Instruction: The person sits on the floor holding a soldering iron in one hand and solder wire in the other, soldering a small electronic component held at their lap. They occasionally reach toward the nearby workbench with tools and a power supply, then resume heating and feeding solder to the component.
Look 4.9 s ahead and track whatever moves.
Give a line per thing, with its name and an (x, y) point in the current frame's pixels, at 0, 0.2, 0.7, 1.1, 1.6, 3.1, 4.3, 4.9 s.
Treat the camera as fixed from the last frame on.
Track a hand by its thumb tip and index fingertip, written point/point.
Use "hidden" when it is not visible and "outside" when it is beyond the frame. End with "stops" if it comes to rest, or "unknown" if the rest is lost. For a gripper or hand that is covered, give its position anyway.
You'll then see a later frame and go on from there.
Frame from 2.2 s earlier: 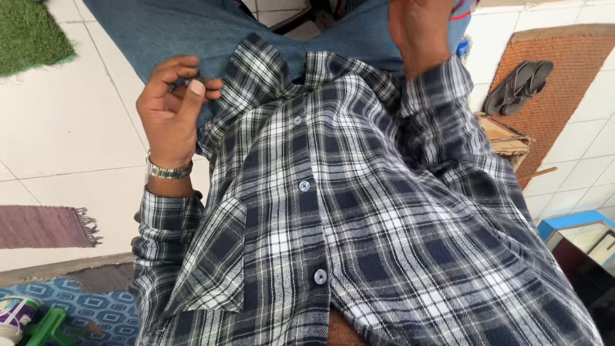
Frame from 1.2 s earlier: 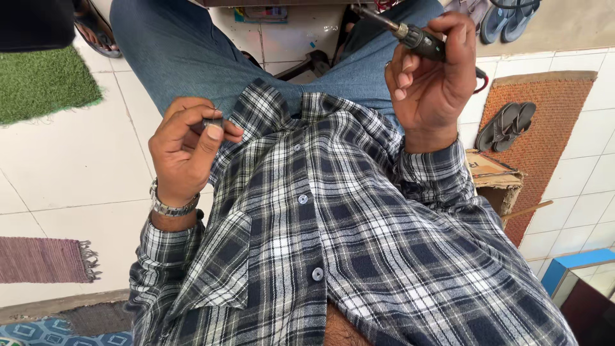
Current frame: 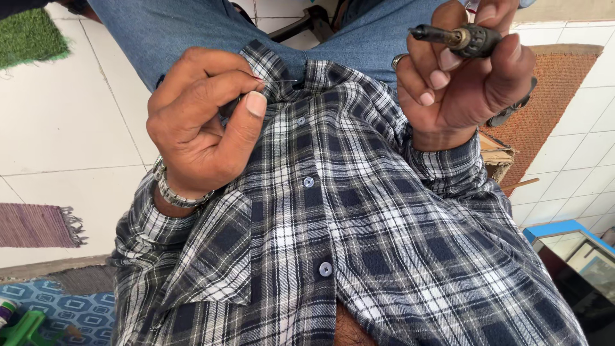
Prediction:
soldering iron with red cord: (473, 40) (464, 60) (456, 69) (449, 67) (432, 74) (420, 69) (433, 50) (431, 47)
small spool of solder wire: (234, 106) (233, 120) hidden hidden hidden hidden hidden hidden
left hand: (260, 94)/(256, 84) (263, 104)/(254, 97) (305, 115)/(279, 110) (292, 99)/(277, 102) (288, 89)/(279, 93) (288, 74)/(271, 80) (287, 63)/(276, 67) (284, 58)/(275, 64)
right hand: (515, 49)/(487, 25) (509, 62)/(482, 39) (510, 68)/(473, 53) (496, 73)/(473, 51) (468, 88)/(462, 57) (453, 77)/(446, 53) (488, 45)/(446, 37) (485, 43)/(443, 35)

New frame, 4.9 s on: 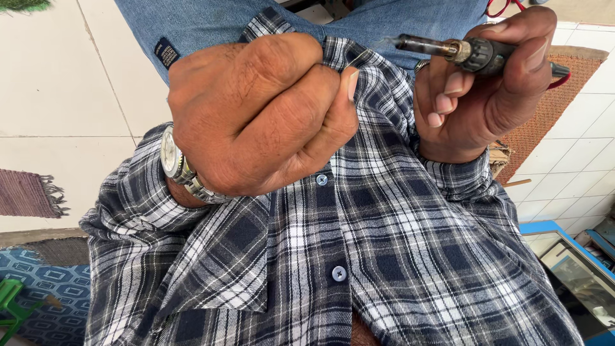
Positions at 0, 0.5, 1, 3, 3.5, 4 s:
soldering iron with red cord: (483, 57) (484, 56) (482, 56) (461, 9) outside outside
left hand: (336, 66)/(331, 76) (338, 66)/(336, 72) (339, 64)/(338, 71) outside (180, 32)/(190, 36) (206, 33)/(214, 17)
right hand: (547, 60)/(500, 45) (548, 66)/(500, 44) (550, 67)/(499, 42) (516, 15)/(477, 19) outside outside

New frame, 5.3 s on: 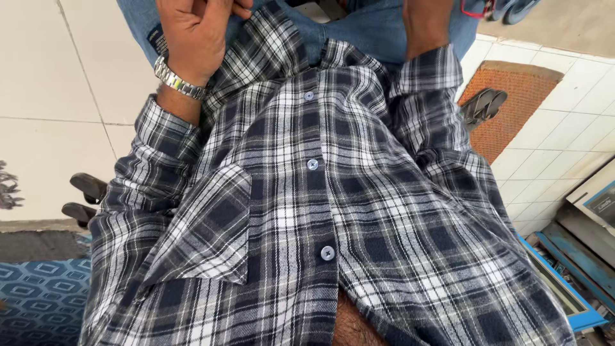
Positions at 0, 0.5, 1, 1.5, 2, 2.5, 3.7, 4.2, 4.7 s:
soldering iron with red cord: hidden hidden hidden (512, 21) (495, 135) (426, 33) (364, 57) (370, 73) (411, 56)
small spool of solder wire: hidden hidden hidden outside outside (229, 4) (284, 83) (272, 89) (261, 94)

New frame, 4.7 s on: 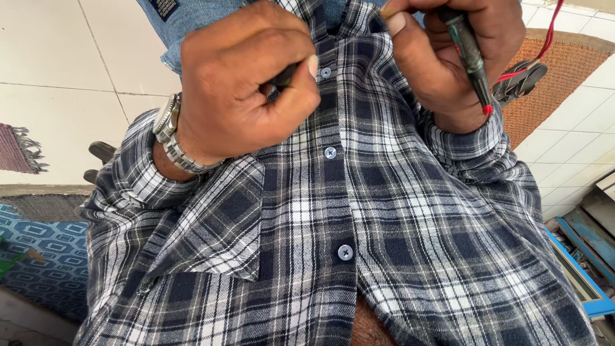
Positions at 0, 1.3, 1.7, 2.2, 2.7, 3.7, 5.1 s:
soldering iron with red cord: (461, 34) (462, 54) (393, 46) (474, 16) outside outside outside
small spool of solder wire: (281, 81) hidden hidden hidden (256, 59) hidden hidden
left hand: (306, 59)/(309, 59) (309, 72)/(305, 85) (316, 68)/(316, 80) (276, 49)/(283, 69) (259, 19)/(271, 36) unknown
right hand: (396, 12)/outside (397, 37)/(420, 23) (343, 72)/(368, 53) (395, 12)/outside outside (396, 2)/outside outside

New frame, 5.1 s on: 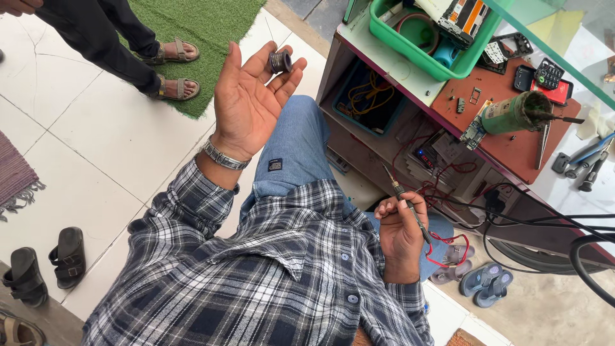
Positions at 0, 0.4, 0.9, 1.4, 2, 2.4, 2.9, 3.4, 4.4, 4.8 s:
soldering iron with red cord: (406, 201) (406, 199) (405, 200) (405, 199) (407, 200) (408, 200) (413, 214) (428, 228) (418, 204) (417, 203)
small spool of solder wire: (279, 62) (282, 64) (286, 71) (289, 75) (307, 95) (321, 126) (331, 172) (338, 188) (261, 41) (271, 45)
left hand: (227, 49)/(280, 43) (231, 50)/(282, 46) (238, 57)/(288, 55) (241, 59)/(290, 58) (291, 88)/(308, 77) (316, 115)/(329, 110) (330, 159)/(338, 164) (338, 175)/(343, 180) (240, 31)/(252, 26) (255, 37)/(265, 33)
right hand: (404, 203)/(404, 196) (404, 202)/(404, 196) (419, 200)/(406, 196) (431, 201)/(405, 195) (432, 202)/(407, 195) (430, 202)/(407, 196) (430, 219)/(407, 200) (415, 228)/(414, 218) (402, 203)/(406, 192) (403, 203)/(407, 193)

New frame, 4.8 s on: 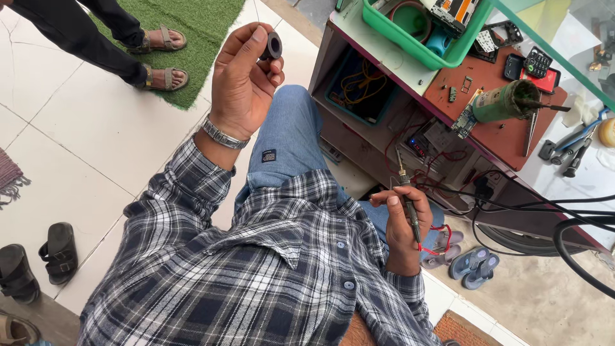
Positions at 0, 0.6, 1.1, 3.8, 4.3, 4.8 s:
soldering iron with red cord: (407, 197) (407, 197) (413, 195) (385, 198) (387, 194) (401, 190)
small spool of solder wire: (271, 45) (279, 50) (299, 75) (353, 195) (353, 195) (363, 190)
left hand: (255, 37)/(265, 33) (265, 42)/(274, 37) (294, 67)/(301, 65) unknown
right hand: (394, 197)/(398, 188) (395, 198)/(397, 189) (422, 206)/(408, 185) (361, 198)/(375, 184) (363, 196)/(379, 185) (376, 192)/(395, 179)

